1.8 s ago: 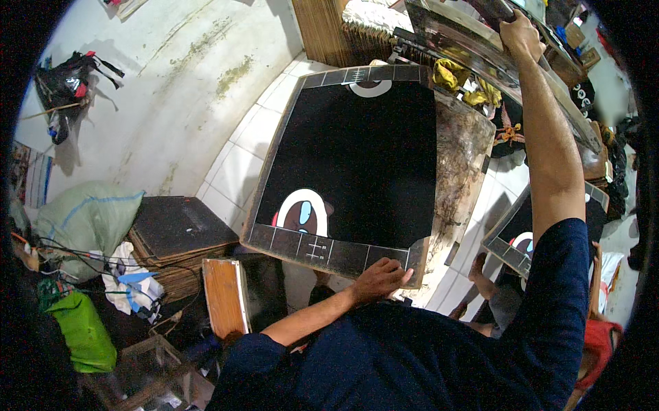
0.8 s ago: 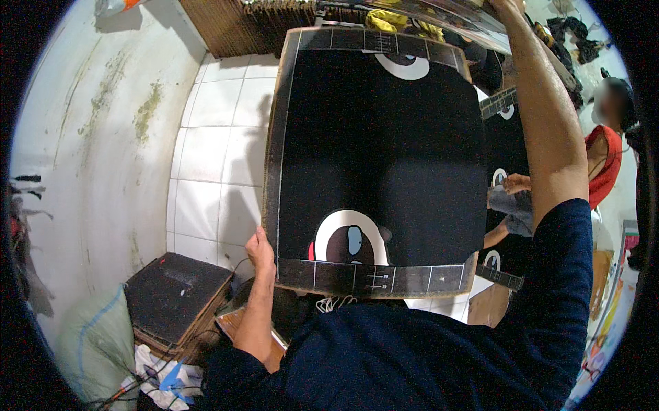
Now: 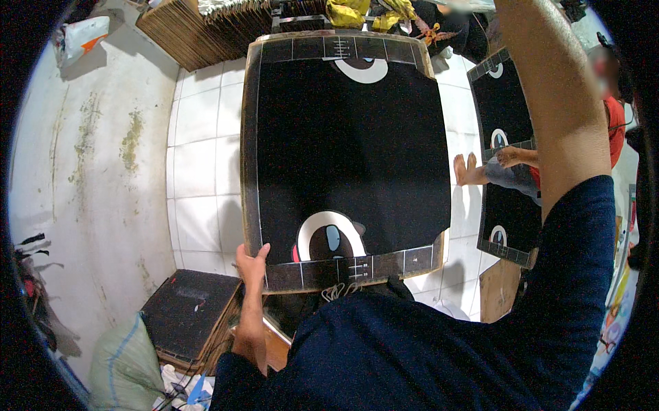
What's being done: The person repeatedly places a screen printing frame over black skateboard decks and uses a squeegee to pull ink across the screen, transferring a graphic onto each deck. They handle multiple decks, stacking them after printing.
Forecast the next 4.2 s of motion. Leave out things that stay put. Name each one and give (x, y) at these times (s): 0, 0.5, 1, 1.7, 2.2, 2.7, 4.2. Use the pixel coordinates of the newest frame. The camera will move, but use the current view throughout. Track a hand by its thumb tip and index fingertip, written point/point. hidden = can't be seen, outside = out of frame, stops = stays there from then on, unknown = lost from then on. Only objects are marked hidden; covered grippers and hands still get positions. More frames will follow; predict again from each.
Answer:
screen printing frame: outside (477, 15) (384, 87) (378, 88) (377, 92) (378, 89) (381, 89)
squeegee: hidden hidden (383, 88) (376, 85) (371, 75) (376, 86) (385, 103)
left hand: (267, 246)/(251, 243) (275, 210)/(245, 202) (299, 147)/(294, 155) (330, 170)/(296, 140) (331, 170)/(296, 141) (329, 166)/(297, 137) (333, 155)/(290, 129)

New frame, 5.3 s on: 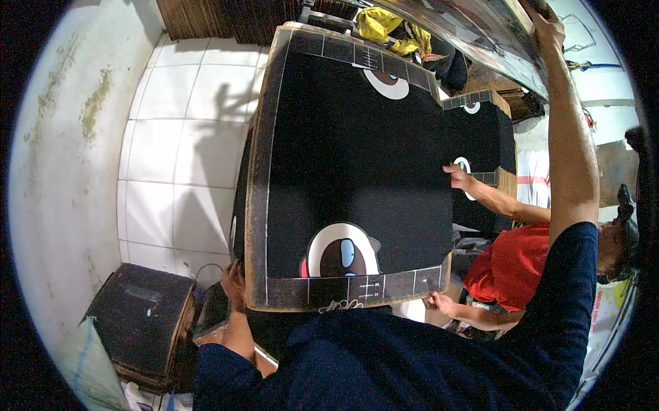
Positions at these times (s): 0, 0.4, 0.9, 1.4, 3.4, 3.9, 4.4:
screen printing frame: (489, 36) (478, 42) (473, 34) (460, 27) hidden (500, 66) (416, 113)
squeegee: (537, 10) hidden hidden hidden hidden hidden (415, 116)
board with black printed fabric: (240, 206) (241, 191) (234, 156) (341, 203) (342, 169) (345, 168) (363, 184)
left hand: (238, 266)/(236, 261) (229, 279)/(226, 274) (207, 177)/(201, 188) (396, 291)/(413, 278) (255, 249)/(233, 243) (256, 234)/(227, 226) (308, 129)/(315, 145)
right hand: (528, 4)/(540, 3) outside/(538, 3) outside outside unknown

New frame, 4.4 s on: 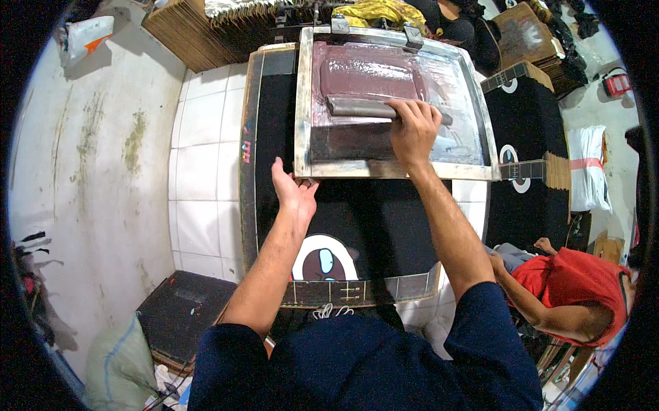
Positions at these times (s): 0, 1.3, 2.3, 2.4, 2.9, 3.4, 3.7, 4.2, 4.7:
squeegee: (389, 110) (377, 95) (386, 87) (383, 85) (378, 77) (378, 76) (375, 76) (374, 68) (376, 111)
left hand: (277, 150)/(301, 160) (327, 193)/(293, 160) (326, 192)/(295, 158) (327, 192)/(295, 160) (330, 192)/(296, 160) (330, 192)/(296, 159) (330, 193)/(294, 160) (327, 193)/(295, 159) (330, 187)/(291, 154)
right hand: (399, 116)/(390, 102) (381, 95)/(374, 86) (386, 93)/(386, 79) (387, 89)/(384, 76) (375, 83)/(377, 68) (383, 83)/(377, 69) (381, 78)/(372, 66) (378, 73)/(372, 59) (385, 113)/(377, 102)

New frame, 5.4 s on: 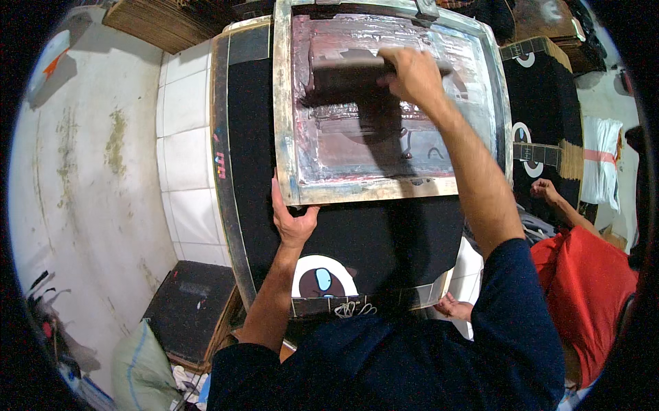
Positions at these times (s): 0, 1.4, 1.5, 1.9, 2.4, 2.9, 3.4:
screen printing frame: (389, 101) (480, 19) outside outside outside outside outside
board with black printed fabric: hidden hidden hidden hidden (251, 223) (173, 264) (247, 272)
left hand: (318, 200)/(272, 179) (209, 144)/(169, 117) (202, 173)/(187, 161) (257, 266)/(264, 260) (243, 275)/(240, 272) (134, 259)/(136, 265) (384, 333)/(386, 331)

